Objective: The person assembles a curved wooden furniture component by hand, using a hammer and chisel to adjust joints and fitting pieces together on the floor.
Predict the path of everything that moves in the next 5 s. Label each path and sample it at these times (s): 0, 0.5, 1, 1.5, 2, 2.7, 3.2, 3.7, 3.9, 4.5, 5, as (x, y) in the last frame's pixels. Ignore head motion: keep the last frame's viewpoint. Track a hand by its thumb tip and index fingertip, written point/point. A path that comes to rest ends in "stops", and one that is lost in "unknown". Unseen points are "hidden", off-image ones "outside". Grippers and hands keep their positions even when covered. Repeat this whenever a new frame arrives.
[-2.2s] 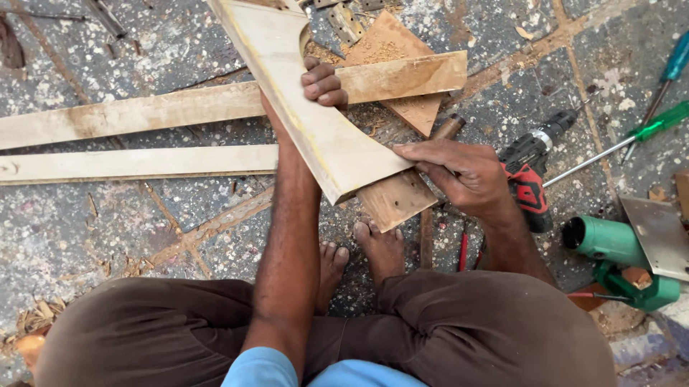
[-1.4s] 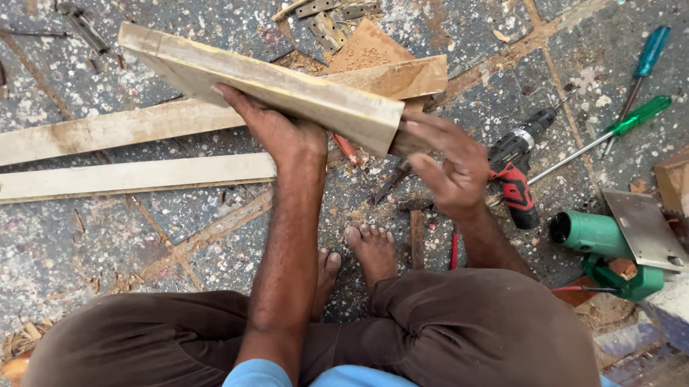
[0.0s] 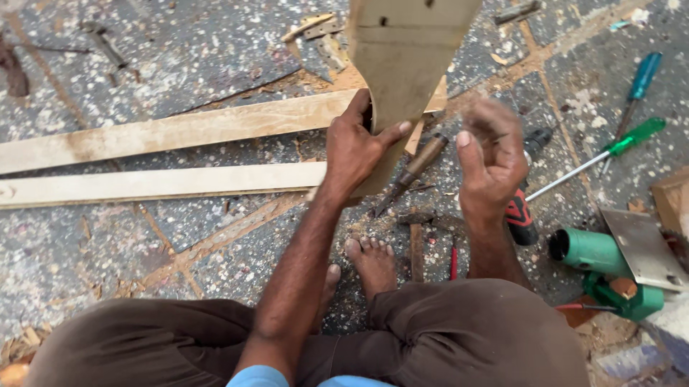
curved wooden furniture piece: (398, 75) (394, 138) (370, 135) (367, 161) (369, 162) (361, 163) (295, 149) (295, 151) stops
wooden-handled chisel: (415, 170) (415, 170) (415, 170) (415, 170) (415, 170) (415, 170) (415, 170) (416, 161) (410, 143) (415, 83) (340, 80)
left hand: (405, 124)/(381, 99) (387, 157)/(393, 130) (386, 152)/(385, 129) (405, 142)/(380, 125) (380, 117)/(382, 133) (371, 111)/(367, 131) (353, 115)/(325, 96) (355, 126)/(335, 106) (355, 128)/(335, 113) (337, 130)/(338, 116) (339, 131)/(337, 120)
right hand: (463, 133)/(477, 109) (459, 132)/(486, 90) (448, 149)/(464, 122) (459, 127)/(449, 107) (456, 151)/(445, 118) (448, 136)/(440, 116) (429, 151)/(455, 127) (435, 150)/(455, 125) (474, 130)/(499, 97) (458, 52)/(448, 15) (399, 30)/(392, 53)

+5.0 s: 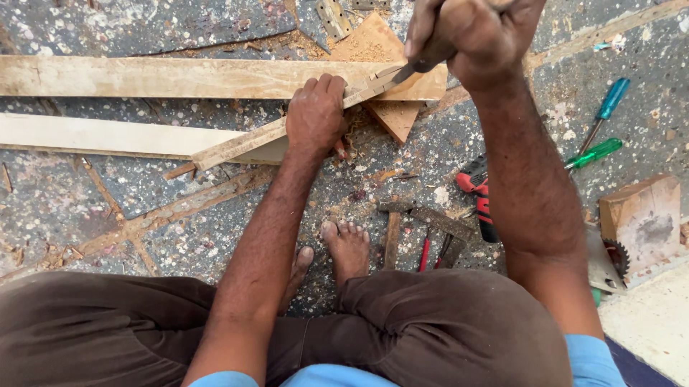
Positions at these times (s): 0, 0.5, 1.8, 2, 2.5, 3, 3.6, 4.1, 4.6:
curved wooden furniture piece: (282, 128) (283, 125) (313, 144) (312, 142) (315, 146) (316, 138) (313, 139) stops
wooden-handled chisel: (433, 51) (408, 47) (544, 87) (554, 93) (664, 138) (570, 86) (622, 121) (581, 90) (589, 133)
left hand: (335, 107)/(336, 95) (340, 96)/(337, 94) (361, 131)/(366, 115) (358, 129)/(366, 116) (361, 124)/(368, 115) (362, 121)/(369, 111) (360, 122)/(367, 112) (360, 117)/(363, 114) (360, 130)/(364, 122)
right hand: (463, 6)/(438, 31) outside/(403, 15) (473, 58)/(471, 47) (505, 68)/(534, 51) (512, 94)/(517, 87) (505, 70)/(511, 74) (510, 94)/(531, 80) (527, 82)/(556, 65) (509, 104)/(543, 92)

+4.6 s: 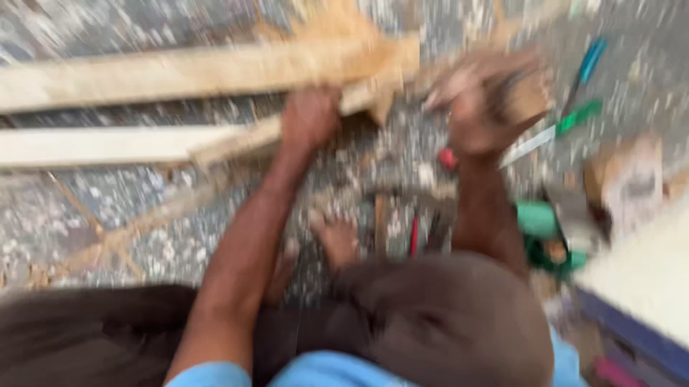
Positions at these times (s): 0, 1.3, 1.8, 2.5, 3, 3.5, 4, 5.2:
curved wooden furniture piece: (278, 129) (279, 124) (264, 119) (310, 103) (285, 52) (293, 60) (345, 105) (321, 126)
wooden-handled chisel: (495, 97) (456, 62) (476, 82) (487, 67) (529, 80) (508, 70) (555, 35) (424, 133)
left hand: (328, 114)/(331, 106) (324, 98)/(328, 94) (341, 111)/(320, 87) (346, 87)/(317, 60) (323, 53)/(287, 20) (323, 67)/(297, 35) (374, 132)/(353, 87) (365, 107)/(332, 78)
right hand: (467, 70)/(499, 54) (464, 53)/(477, 37) (469, 49)/(483, 47) (473, 120)/(498, 53) (468, 134)/(512, 60) (435, 106)/(456, 70) (449, 83)/(483, 57) (413, 146)/(454, 116)

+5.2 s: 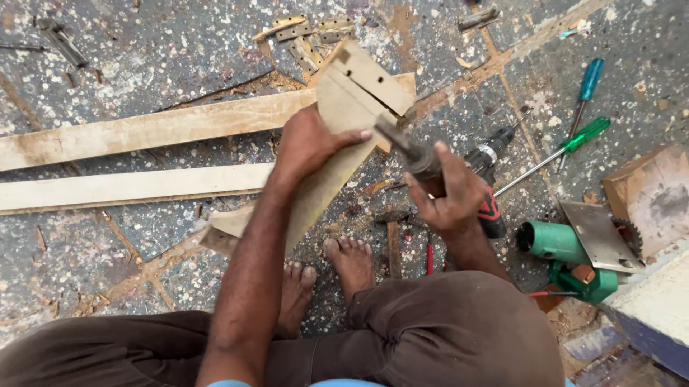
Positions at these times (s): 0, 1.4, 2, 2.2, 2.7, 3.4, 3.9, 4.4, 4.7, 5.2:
curved wooden furniture piece: (328, 159) (326, 179) (329, 180) (332, 181) (334, 180) (344, 182) (334, 166) (299, 172) (289, 170) (270, 165)
wooden-handled chisel: (420, 159) (412, 132) (415, 125) (441, 113) (438, 94) (450, 99) (462, 122) (444, 123) (440, 124) (422, 167)
small wooden offcut with two holes: (371, 75) (344, 68) (350, 65) (357, 67) (357, 70) (337, 60) (348, 112) (357, 156) stops
left hand: (366, 140)/(338, 117) (330, 108)/(348, 132) (335, 109)/(348, 133) (337, 110)/(348, 132) (342, 110)/(352, 134) (365, 131)/(369, 145) (376, 152)/(341, 119) (379, 152)/(345, 122) (366, 148)/(338, 133) (337, 126)/(308, 117)
right hand: (411, 172)/(445, 142) (419, 128)/(416, 111) (430, 131)/(422, 117) (434, 134)/(437, 116) (433, 123)/(439, 104) (433, 126)/(462, 96) (439, 157)/(457, 130) (418, 162)/(434, 136) (413, 161)/(430, 133) (397, 181)/(422, 147)

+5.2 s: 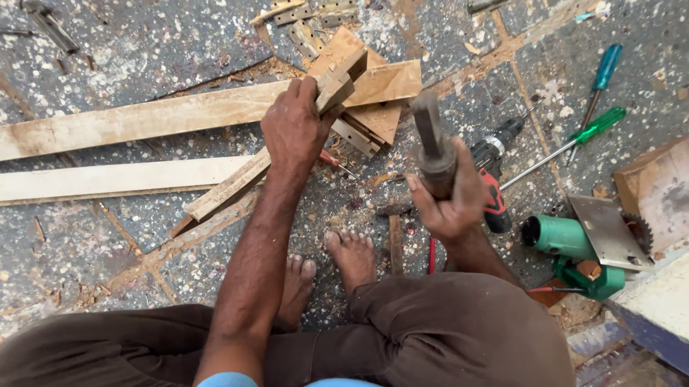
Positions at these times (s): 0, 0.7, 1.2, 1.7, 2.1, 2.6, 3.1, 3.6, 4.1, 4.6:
curved wooden furniture piece: (274, 151) (275, 157) (277, 151) (286, 150) (280, 138) (257, 133) (285, 148) (285, 148) (266, 137) (265, 140)
wooden-handled chisel: (434, 156) (458, 151) (397, 120) (445, 152) (438, 158) (427, 168) stops
wooden-handled hammer: (395, 239) (395, 239) (395, 239) (395, 239) (395, 239) (395, 239) (401, 252) (420, 235) (405, 81) (404, 77)
left hand: (345, 111)/(314, 100) (337, 104)/(314, 96) (338, 99)/(313, 88) (328, 135)/(312, 104) (301, 124)/(275, 91) (242, 111)/(221, 97) (270, 87)/(258, 63) (197, 152)/(175, 120) (283, 176)/(248, 132) (282, 178)/(252, 142)
right hand: (406, 170)/(434, 134) (412, 159)/(445, 120) (399, 149)/(419, 115) (431, 175)/(444, 160) (425, 177)/(446, 158) (499, 236)/(501, 229) (384, 272)/(402, 255) (413, 254)/(422, 234) (402, 92)/(421, 49) (403, 83)/(411, 52)

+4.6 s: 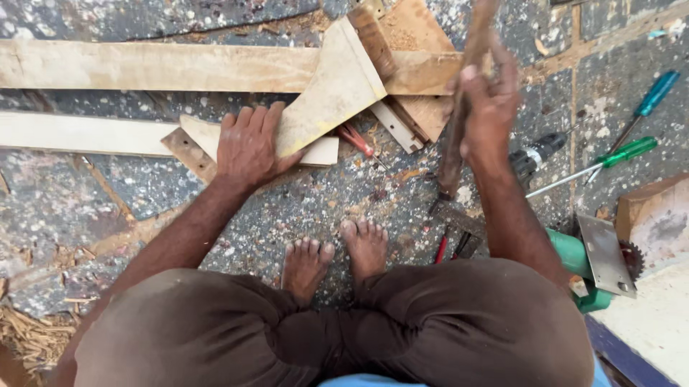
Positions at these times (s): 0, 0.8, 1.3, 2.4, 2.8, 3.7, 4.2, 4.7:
curved wooden furniture piece: (307, 113) (306, 121) (302, 135) (291, 136) (281, 145) (328, 186) (321, 185) (313, 182)
wooden-handled hammer: (470, 70) (412, 91) (452, 126) (442, 170) (450, 167) (450, 149) (447, 157) (439, 168)
left hand: (304, 153)/(277, 109) (302, 162)/(279, 109) (311, 175)/(292, 126) (296, 191)/(273, 117) (275, 202)/(291, 140) (311, 221)/(309, 146) (297, 208)/(311, 149) (296, 189)/(309, 151)
right hand: (462, 76)/(476, 43) (433, 93)/(425, 74) (445, 139)/(458, 104) (443, 182)/(451, 138) (441, 182)/(455, 139) (419, 167)/(423, 135) (406, 185)/(424, 143) (400, 192)/(419, 155)

